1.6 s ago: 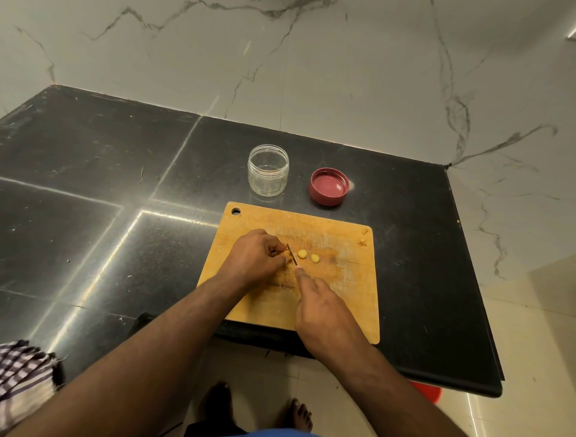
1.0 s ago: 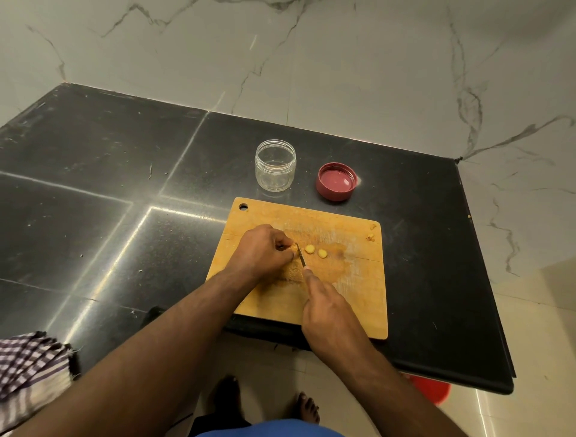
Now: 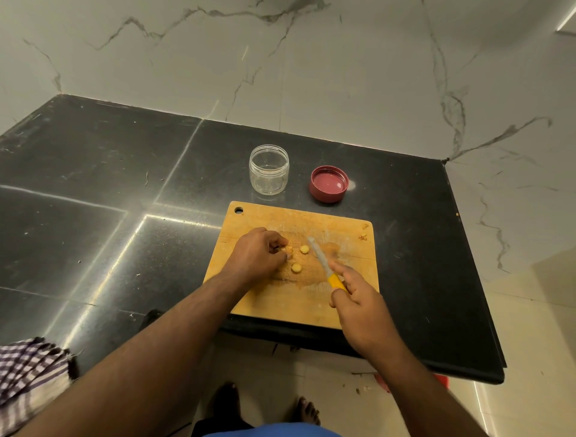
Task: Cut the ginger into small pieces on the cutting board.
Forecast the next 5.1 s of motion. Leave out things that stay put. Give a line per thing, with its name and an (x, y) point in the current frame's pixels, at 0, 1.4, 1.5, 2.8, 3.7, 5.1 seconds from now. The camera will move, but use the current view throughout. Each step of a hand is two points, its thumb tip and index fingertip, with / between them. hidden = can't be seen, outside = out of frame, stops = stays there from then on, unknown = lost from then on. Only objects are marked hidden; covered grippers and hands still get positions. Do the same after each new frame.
yellow-handled knife: (328, 269) (299, 261) (298, 260) (314, 276) (305, 266) (293, 260)
right hand: (332, 290)/(325, 259) (304, 284)/(299, 252) (303, 281)/(297, 250) (322, 297)/(316, 265) (308, 288)/(304, 256) (297, 283)/(292, 253)

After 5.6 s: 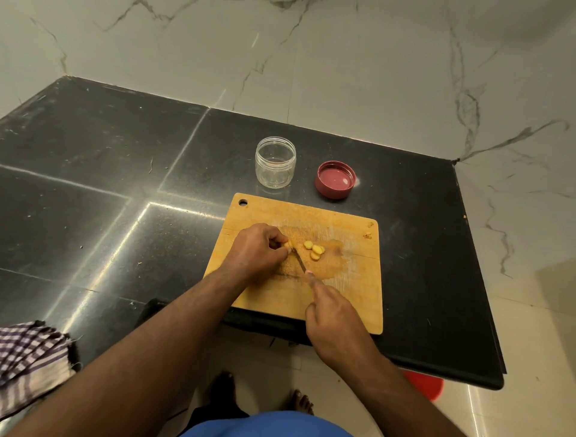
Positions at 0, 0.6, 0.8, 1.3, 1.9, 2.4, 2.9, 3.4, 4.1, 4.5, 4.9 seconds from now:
yellow-handled knife: (305, 269) (330, 264) (315, 268) (297, 256) (295, 252) (293, 250) (292, 251) (296, 260) (321, 275) (319, 267) (298, 254)
right hand: (312, 295)/(309, 263) (335, 282)/(329, 250) (319, 287)/(314, 254) (301, 280)/(297, 248) (301, 277)/(295, 244) (300, 273)/(292, 243) (300, 275)/(292, 244) (303, 288)/(297, 251) (326, 290)/(318, 260) (322, 283)/(316, 250) (303, 276)/(299, 243)

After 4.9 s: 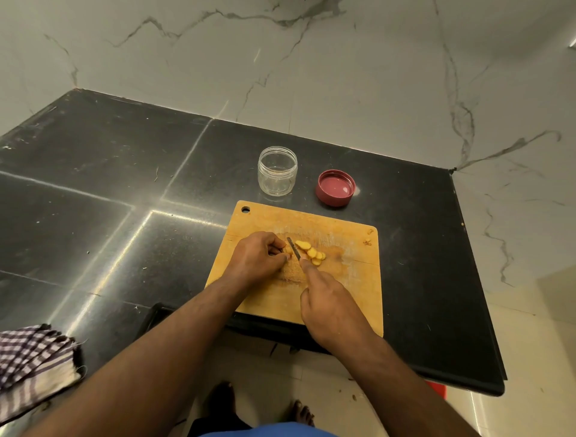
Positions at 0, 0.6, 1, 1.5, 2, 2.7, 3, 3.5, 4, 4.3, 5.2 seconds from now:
yellow-handled knife: (300, 259) (295, 257) (293, 254) (293, 256) (298, 264) (317, 264) (301, 252) (312, 260) (324, 273) (317, 279) (316, 272)
right hand: (304, 280)/(301, 249) (301, 282)/(295, 249) (302, 278)/(293, 246) (302, 278)/(292, 247) (307, 291)/(298, 257) (322, 274)/(312, 248) (308, 267)/(299, 240) (318, 277)/(312, 247) (331, 288)/(322, 259) (321, 290)/(315, 261) (320, 286)/(315, 256)

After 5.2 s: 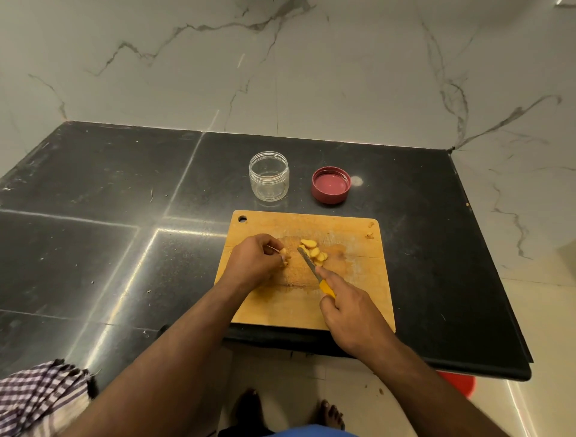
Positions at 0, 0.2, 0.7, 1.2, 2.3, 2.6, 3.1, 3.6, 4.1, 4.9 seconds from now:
yellow-handled knife: (318, 276) (316, 278) (310, 271) (303, 265) (298, 262) (300, 271) (324, 271) (320, 279) (301, 267) (294, 257)
right hand: (323, 289)/(315, 259) (320, 291)/(312, 261) (314, 286)/(307, 255) (307, 283)/(303, 252) (304, 283)/(297, 253) (310, 296)/(302, 263) (329, 288)/(320, 256) (325, 294)/(317, 262) (306, 283)/(300, 252) (303, 275)/(295, 247)

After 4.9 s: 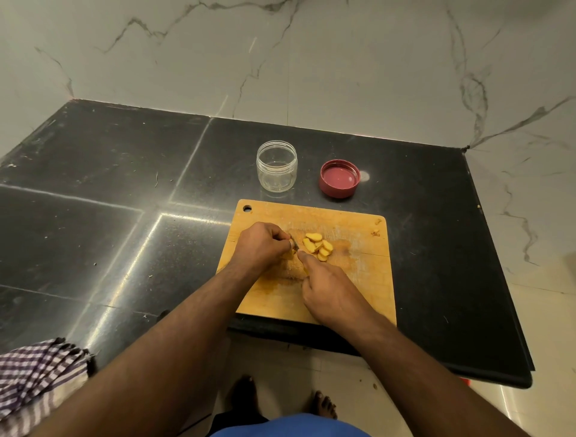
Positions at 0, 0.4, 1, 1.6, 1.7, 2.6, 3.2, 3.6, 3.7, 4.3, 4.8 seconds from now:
yellow-handled knife: (298, 250) (299, 255) (324, 273) (310, 266) (306, 262) (300, 254) (298, 252) (294, 248) stops
right hand: (306, 269)/(299, 240) (306, 277)/(300, 246) (328, 287)/(319, 255) (313, 282)/(309, 249) (310, 280)/(306, 248) (306, 276)/(299, 244) (303, 271)/(297, 240) (301, 267)/(293, 237) (300, 269)/(293, 238) (297, 265)/(291, 234) (301, 269)/(292, 235)

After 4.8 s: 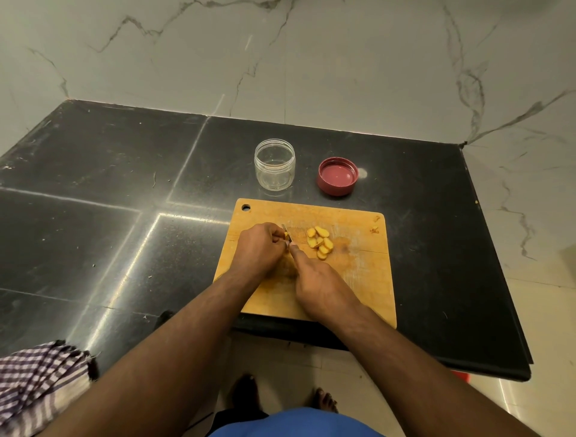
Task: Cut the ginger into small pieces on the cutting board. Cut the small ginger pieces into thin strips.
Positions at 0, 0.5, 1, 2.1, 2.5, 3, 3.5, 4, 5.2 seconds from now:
yellow-handled knife: (291, 243) (294, 250) (310, 267) (345, 254) (291, 270) (333, 278) (300, 281) (288, 276) (316, 273)
piece of ginger: (285, 236) (288, 239) (284, 238) (281, 239) (264, 241) (267, 242) (267, 246) (264, 245) hidden
ginger slices: (320, 241) (320, 241) (320, 241) (313, 246) (276, 262) (277, 263) (278, 264) (271, 267) (269, 266)
left hand: (284, 238)/(283, 232) (285, 239)/(284, 227) (288, 240)/(287, 227) (271, 240)/(275, 226) (261, 239)/(267, 225) (268, 243)/(272, 230) (274, 268)/(266, 265) (267, 288)/(264, 284) (261, 237)/(264, 226)
right hand: (301, 268)/(292, 234) (303, 276)/(295, 241) (318, 290)/(311, 256) (347, 269)/(343, 236) (306, 295)/(295, 261) (334, 304)/(331, 266) (310, 306)/(304, 270) (300, 291)/(291, 258) (320, 290)/(316, 257)

